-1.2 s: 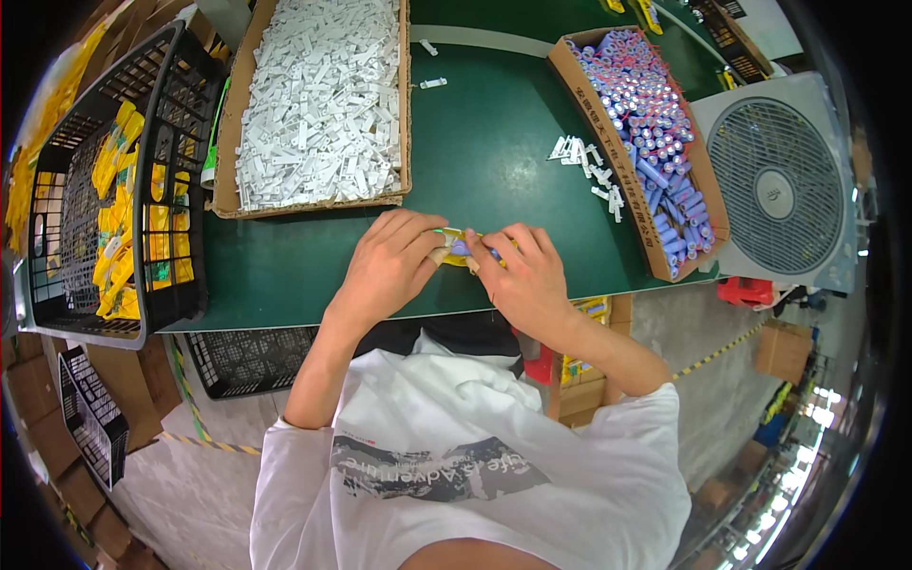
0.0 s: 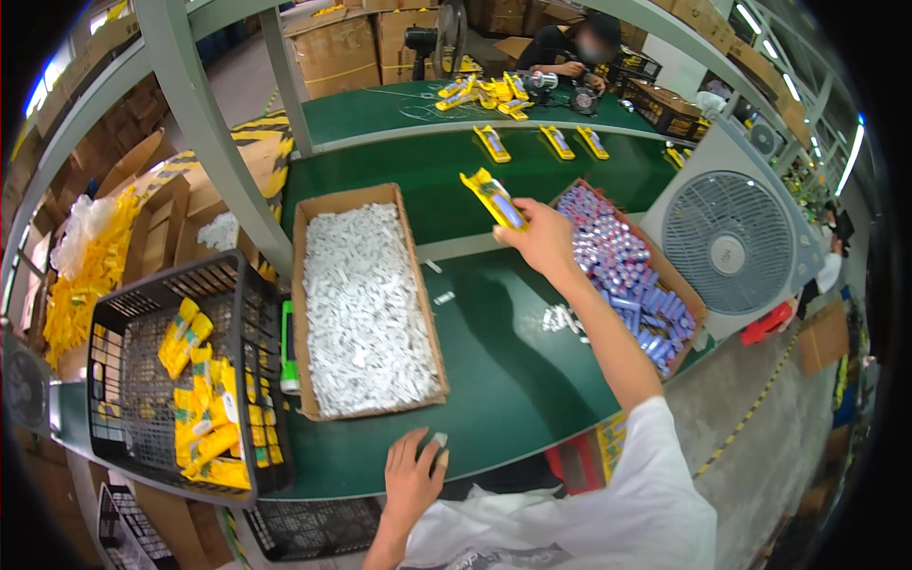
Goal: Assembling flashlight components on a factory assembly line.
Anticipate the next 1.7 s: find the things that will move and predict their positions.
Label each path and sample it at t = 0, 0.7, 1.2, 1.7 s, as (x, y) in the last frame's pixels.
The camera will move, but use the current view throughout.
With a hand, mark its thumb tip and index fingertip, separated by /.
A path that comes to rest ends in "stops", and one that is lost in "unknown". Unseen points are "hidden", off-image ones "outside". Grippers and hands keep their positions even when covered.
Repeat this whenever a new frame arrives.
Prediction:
yellow flashlight housing with purple battery: (494, 201) (432, 148) (447, 153) (447, 153)
small translucent plastic piece: (440, 439) (387, 471) (387, 442) (364, 419)
left hand: (443, 456)/(437, 443) (398, 472)/(383, 467) (394, 451)/(386, 447) (373, 421)/(365, 411)
right hand: (499, 236)/(516, 208) (422, 166)/(446, 156) (505, 268)/(514, 249) (621, 335)/(630, 318)

